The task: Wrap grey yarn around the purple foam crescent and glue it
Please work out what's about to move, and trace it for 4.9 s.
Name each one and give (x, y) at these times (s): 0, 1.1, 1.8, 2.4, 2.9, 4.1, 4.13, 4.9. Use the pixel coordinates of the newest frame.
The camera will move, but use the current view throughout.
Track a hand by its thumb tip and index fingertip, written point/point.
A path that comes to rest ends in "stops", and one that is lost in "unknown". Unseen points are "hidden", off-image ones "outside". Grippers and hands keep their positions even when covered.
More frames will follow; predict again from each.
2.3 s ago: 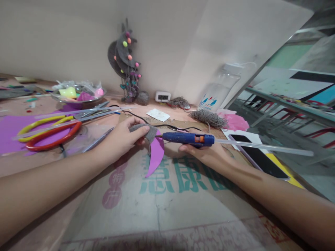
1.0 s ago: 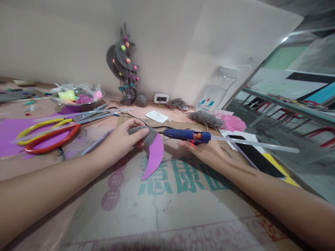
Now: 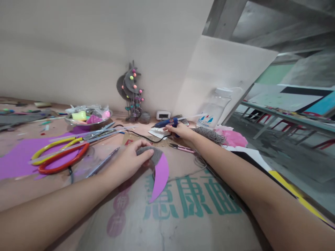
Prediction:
purple foam crescent partly wrapped in grey yarn: (160, 162) (160, 164) (163, 164) (165, 166) hidden (155, 166) (155, 166) (159, 174)
grey yarn strand: (153, 174) (153, 174) (153, 174) (153, 174) (159, 172) (159, 179) (159, 179) (166, 170)
small white paper piece: (158, 133) (149, 130) stops
left hand: (154, 150)/(153, 150) (155, 152)/(153, 151) (158, 153)/(156, 148) (156, 155)/(149, 167) unknown
right hand: (166, 126)/(165, 130) (166, 128)/(167, 128) (164, 160)/(167, 166) (167, 156)/(171, 167) (163, 194)/(165, 192) (160, 185)/(161, 177) (161, 184)/(161, 179) (168, 165)/(168, 167)

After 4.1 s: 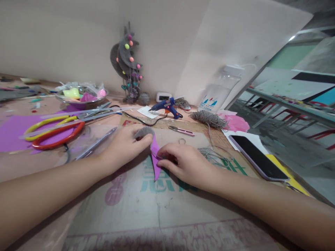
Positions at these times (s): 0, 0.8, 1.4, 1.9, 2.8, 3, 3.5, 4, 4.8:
purple foam crescent partly wrapped in grey yarn: (153, 145) (158, 153) (154, 153) (160, 146) (162, 141) stops
grey yarn strand: (157, 156) (165, 148) (162, 148) (167, 142) (170, 138) stops
left hand: (149, 136)/(144, 144) (153, 141)/(150, 150) (152, 140)/(145, 148) (157, 133)/(149, 145) (154, 147)/(163, 133) (153, 147)/(164, 133) stops
right hand: (159, 162)/(159, 158) (167, 144)/(167, 146) (166, 147)/(162, 148) (166, 143)/(166, 147) (171, 137)/(173, 140) (172, 135)/(173, 138) (173, 133)/(171, 137) (174, 134)/(170, 128) (170, 138)/(171, 138)

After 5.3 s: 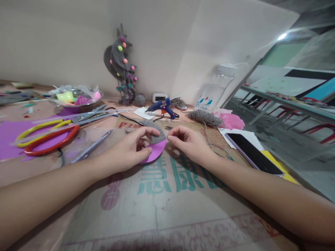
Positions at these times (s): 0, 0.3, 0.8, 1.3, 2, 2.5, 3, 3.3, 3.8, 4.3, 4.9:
purple foam crescent partly wrapped in grey yarn: (159, 142) (159, 142) (159, 143) (161, 146) (161, 148) (157, 149) (157, 146) (159, 147) (158, 145) (153, 136) (154, 138)
left hand: (151, 150)/(160, 136) (151, 149)/(159, 135) (152, 151)/(160, 136) (156, 143)/(153, 137) (156, 144)/(150, 155) (156, 140)/(149, 151) (155, 138)/(149, 148) (157, 143)/(153, 150) (155, 138)/(150, 148) (149, 130)/(144, 140) (150, 130)/(144, 142)
right hand: (167, 137)/(169, 138) (166, 139)/(169, 140) (172, 130)/(165, 134) (167, 134)/(170, 143) (166, 137)/(168, 145) (174, 127)/(167, 128) (156, 147)/(156, 150) (156, 146)/(158, 150) (157, 144)/(160, 151) (168, 135)/(166, 139) (165, 142)/(167, 141)

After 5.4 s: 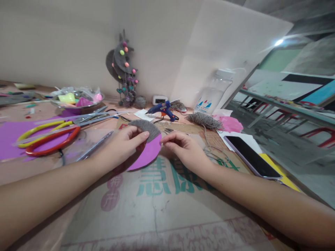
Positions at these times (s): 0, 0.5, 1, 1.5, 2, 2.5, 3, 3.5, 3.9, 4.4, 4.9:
purple foam crescent partly wrapped in grey yarn: (153, 140) (154, 140) (157, 143) (158, 145) (158, 146) (155, 140) (151, 136) (152, 136) (153, 138) (156, 144) (156, 146)
left hand: (151, 132)/(144, 143) (150, 132)/(144, 143) (154, 137)/(148, 149) (155, 140)/(149, 151) (155, 141)/(150, 152) (151, 134)/(146, 146) (147, 130)/(143, 139) (148, 131)/(143, 141) (149, 132)/(143, 143) (152, 138)/(144, 150) (153, 140)/(147, 150)
right hand: (165, 142)/(162, 144) (165, 144)/(166, 144) (162, 143)/(162, 153) (163, 141)/(163, 145) (164, 140)/(166, 148) (175, 131)/(167, 134) (169, 135)/(170, 138) (167, 139)/(164, 142) (168, 140)/(169, 140) (170, 136)/(167, 127) (166, 140)/(166, 139)

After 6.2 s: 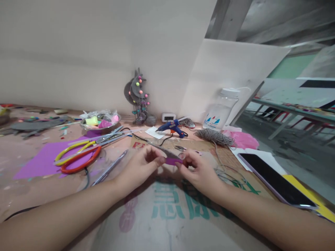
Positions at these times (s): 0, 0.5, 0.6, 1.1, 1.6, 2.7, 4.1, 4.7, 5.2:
purple foam crescent partly wrapped in grey yarn: (167, 157) (169, 155) (167, 152) (167, 152) (167, 149) (165, 148) (170, 155) (168, 154) (165, 150)
grey yarn strand: (177, 165) (171, 173) (170, 173) (183, 160) (174, 159) (174, 159) (168, 169) (172, 167) (183, 146)
right hand: (179, 163)/(181, 165) (179, 165)/(185, 165) (184, 158)/(190, 159) (187, 146)/(186, 149) (176, 158)/(172, 158) (177, 155)/(176, 159) (166, 169)/(160, 166) (171, 164)/(166, 161) (188, 142)/(187, 152)

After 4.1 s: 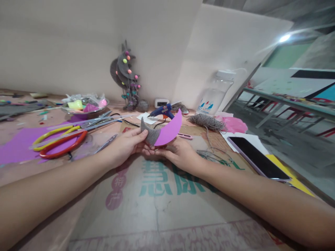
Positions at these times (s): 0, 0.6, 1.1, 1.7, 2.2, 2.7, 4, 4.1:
purple foam crescent partly wrapped in grey yarn: (160, 137) (158, 136) (156, 132) (152, 129) (153, 131) (154, 132) stops
pink thread snips: (184, 137) (184, 137) (184, 137) (175, 128) (163, 145) (158, 146) stops
grey yarn strand: (159, 151) (162, 149) (174, 127) (153, 149) stops
left hand: (152, 131)/(154, 138) (149, 131)/(152, 138) (146, 130)/(148, 134) (142, 128)/(147, 134) (144, 129)/(147, 136) stops
right hand: (156, 150)/(150, 148) (162, 146)/(157, 143) (179, 123)/(178, 134) (181, 131)/(174, 127) (167, 145)/(158, 142) (162, 148)/(154, 147) stops

